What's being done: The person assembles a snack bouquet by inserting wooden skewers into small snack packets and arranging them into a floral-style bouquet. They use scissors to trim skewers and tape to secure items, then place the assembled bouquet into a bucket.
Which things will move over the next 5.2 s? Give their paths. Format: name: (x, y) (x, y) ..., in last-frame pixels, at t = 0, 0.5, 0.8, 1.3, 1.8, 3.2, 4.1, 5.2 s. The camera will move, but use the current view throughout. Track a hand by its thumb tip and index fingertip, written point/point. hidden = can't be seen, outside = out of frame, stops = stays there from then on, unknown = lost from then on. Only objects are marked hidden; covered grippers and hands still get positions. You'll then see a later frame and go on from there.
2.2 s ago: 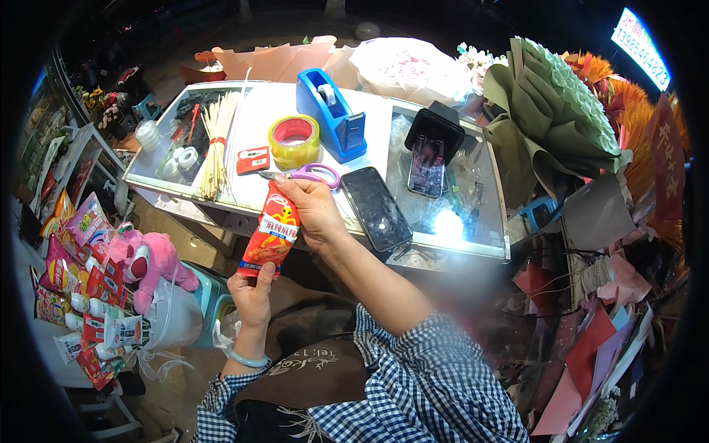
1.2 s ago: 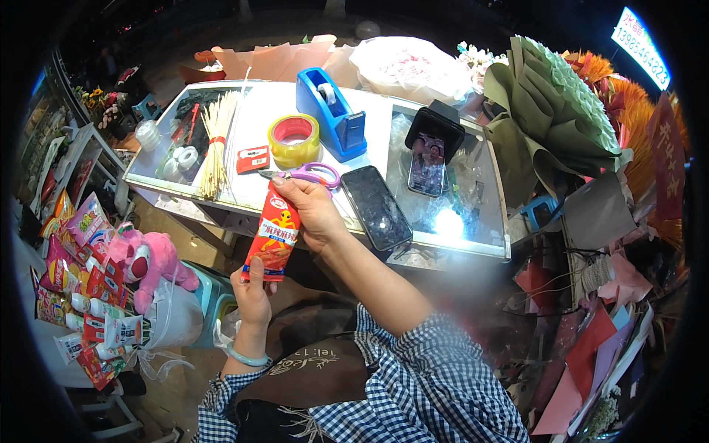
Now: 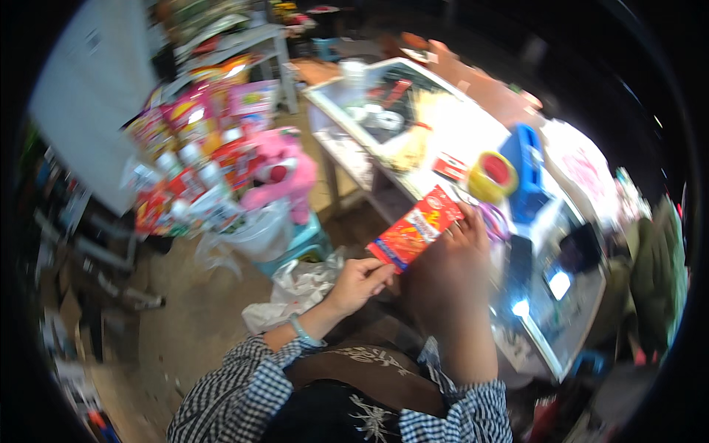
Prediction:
long red snack packet on a skewer: (417, 229) (336, 222) (344, 235) (314, 253) (144, 263) (183, 233) (181, 235) (188, 241)
left hand: (390, 268)/(393, 279) (341, 267)/(346, 266) (345, 280)/(350, 274) (326, 302)/(332, 302) (196, 239)/(199, 235) (234, 235)/(225, 231) (211, 230)/(202, 220) (183, 229)/(191, 222)
right hand: (470, 218)/(456, 209) (360, 291)/(356, 288) (354, 268)/(351, 258) (334, 278)/(330, 268) (347, 318)/(344, 317) (359, 310)/(357, 313) (361, 311)/(357, 315) (366, 312)/(362, 315)

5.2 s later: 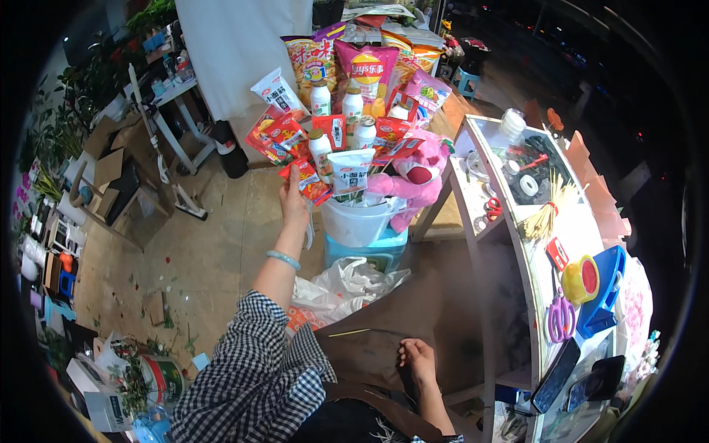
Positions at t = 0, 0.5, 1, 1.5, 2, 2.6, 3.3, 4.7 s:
long red snack packet on a skewer: (308, 183) (305, 178) (294, 174) (295, 173) (302, 177) (327, 190) stops
small red snack sachet with clear back: (557, 254) (557, 254) (557, 254) (557, 254) (557, 254) (547, 239) (478, 314) (453, 292)
left hand: (290, 168)/(300, 166) (288, 168)/(297, 164) (258, 160)/(269, 154) (261, 148)/(267, 147) (253, 143)/(256, 136) (307, 175)/(300, 157) (475, 323)/(485, 308) (445, 285)/(451, 277)
right hand: (408, 342)/(402, 343) (406, 342)/(400, 343) (394, 333)/(388, 336) (394, 334)/(388, 337) (517, 300)/(527, 291) (546, 250)/(547, 249) (489, 337)/(493, 325) (538, 249)/(543, 241)

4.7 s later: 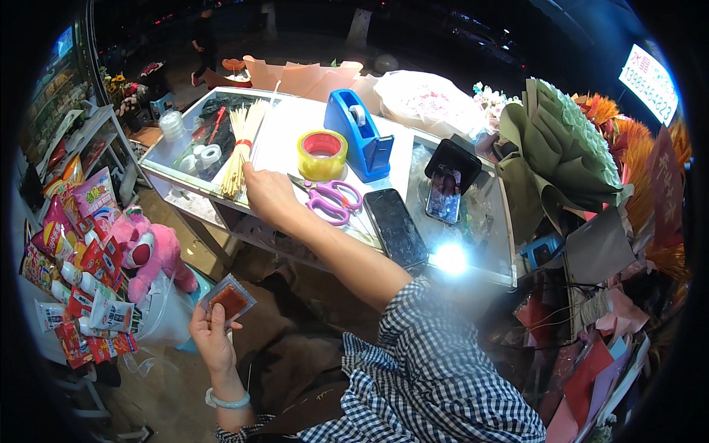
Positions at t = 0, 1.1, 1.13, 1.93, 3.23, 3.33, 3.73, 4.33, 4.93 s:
small red snack sachet with clear back: (228, 301) (316, 296) (321, 298) (325, 304) (342, 275) (325, 277) (296, 299) (297, 309) (288, 301)
wooden skewer: hidden (216, 304) (217, 305) (241, 341) (301, 310) (310, 310) (305, 317) (290, 330) (282, 322)
left hand: (217, 305)/(217, 293) (294, 308)/(295, 291) (296, 312)/(297, 295) (314, 320)/(293, 288) (300, 318)/(300, 297) (307, 321)/(310, 309) (302, 319)/(307, 313) (289, 336)/(294, 330) (280, 332)/(284, 319)
right hand: (256, 187)/(253, 177) (328, 306)/(327, 299) (328, 304)/(326, 297) (338, 307)/(323, 292) (348, 279)/(350, 262) (339, 283)/(343, 267) (308, 304)/(306, 292) (375, 129)/(382, 133) (380, 116)/(386, 107)

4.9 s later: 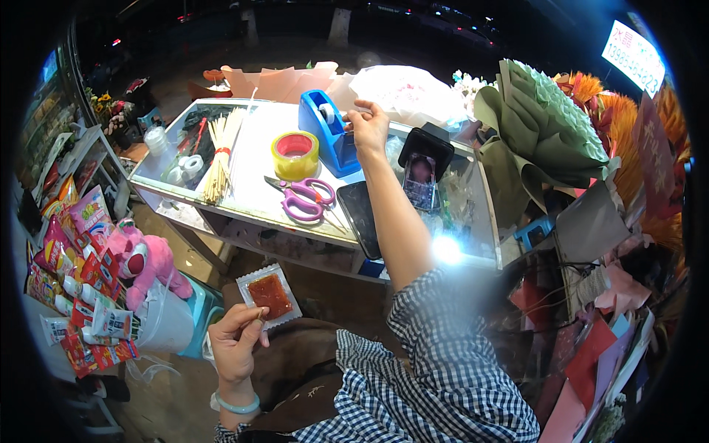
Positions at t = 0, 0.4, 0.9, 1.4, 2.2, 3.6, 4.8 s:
small red snack sachet with clear back: (269, 296) (276, 289) (269, 282) (264, 280) (262, 281) (266, 282) (273, 282)
strip of clear tape: (342, 115) (354, 143) (352, 171) (271, 300) hidden hidden hidden
left hand: (260, 324)/(263, 311) (272, 317)/(276, 303) (271, 312)/(274, 295) (272, 309)/(271, 295) (261, 302)/(264, 301) (270, 309)/(269, 303) (269, 307)/(274, 307)
right hand: (348, 112)/(353, 103) (356, 151)/(357, 147) (357, 168)/(356, 168) (277, 304)/(278, 298) (271, 304)/(275, 299) (274, 306)/(278, 297) (276, 308)/(271, 299)

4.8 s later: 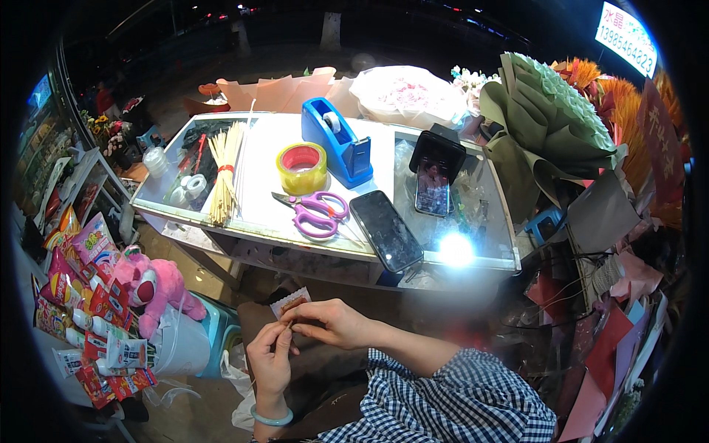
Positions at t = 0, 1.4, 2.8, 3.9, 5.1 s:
small red snack sachet with clear back: (291, 303) (280, 315) (279, 320) (288, 311) (288, 314)
left hand: (289, 330)/(294, 328) (280, 326)/(284, 324) (286, 328)/(280, 315) (297, 325)/(295, 314) (296, 325)/(301, 316)
right hand: (297, 331)/(290, 322) (299, 338)/(299, 331) (298, 330)/(298, 321) (298, 317)/(304, 313) (301, 319)/(304, 315)

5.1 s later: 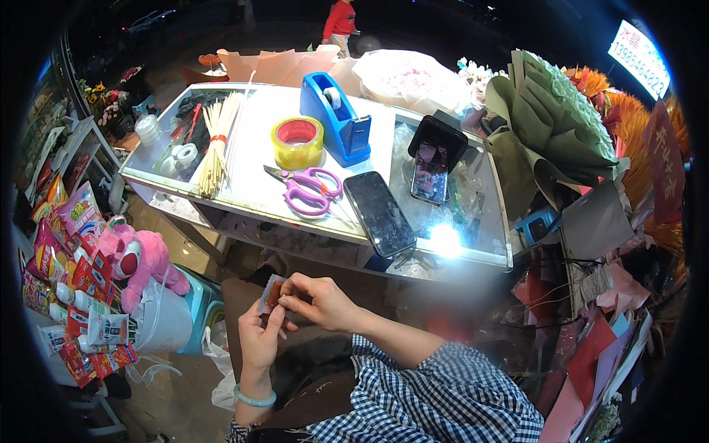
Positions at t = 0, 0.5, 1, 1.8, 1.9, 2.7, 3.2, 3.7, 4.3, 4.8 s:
small red snack sachet with clear back: (273, 293) (271, 292) (271, 293) (269, 296) (269, 298) (255, 298) (264, 296) (270, 290) (268, 292) (263, 294)
left hand: (280, 305)/(286, 296) (276, 304)/(282, 292) (278, 304)/(279, 288) (277, 308)/(273, 288) (278, 308)/(273, 288) (264, 305)/(259, 289) (265, 307)/(257, 289) (269, 305)/(253, 281) (272, 300)/(261, 287) (270, 298)/(263, 288)
right hand: (285, 300)/(289, 295) (285, 301)/(289, 296) (284, 300)/(288, 293) (283, 300)/(287, 291) (283, 298)/(289, 290) (274, 299)/(280, 285) (273, 300)/(272, 288) (274, 297)/(276, 288) (280, 300)/(278, 286) (282, 298)/(276, 271)

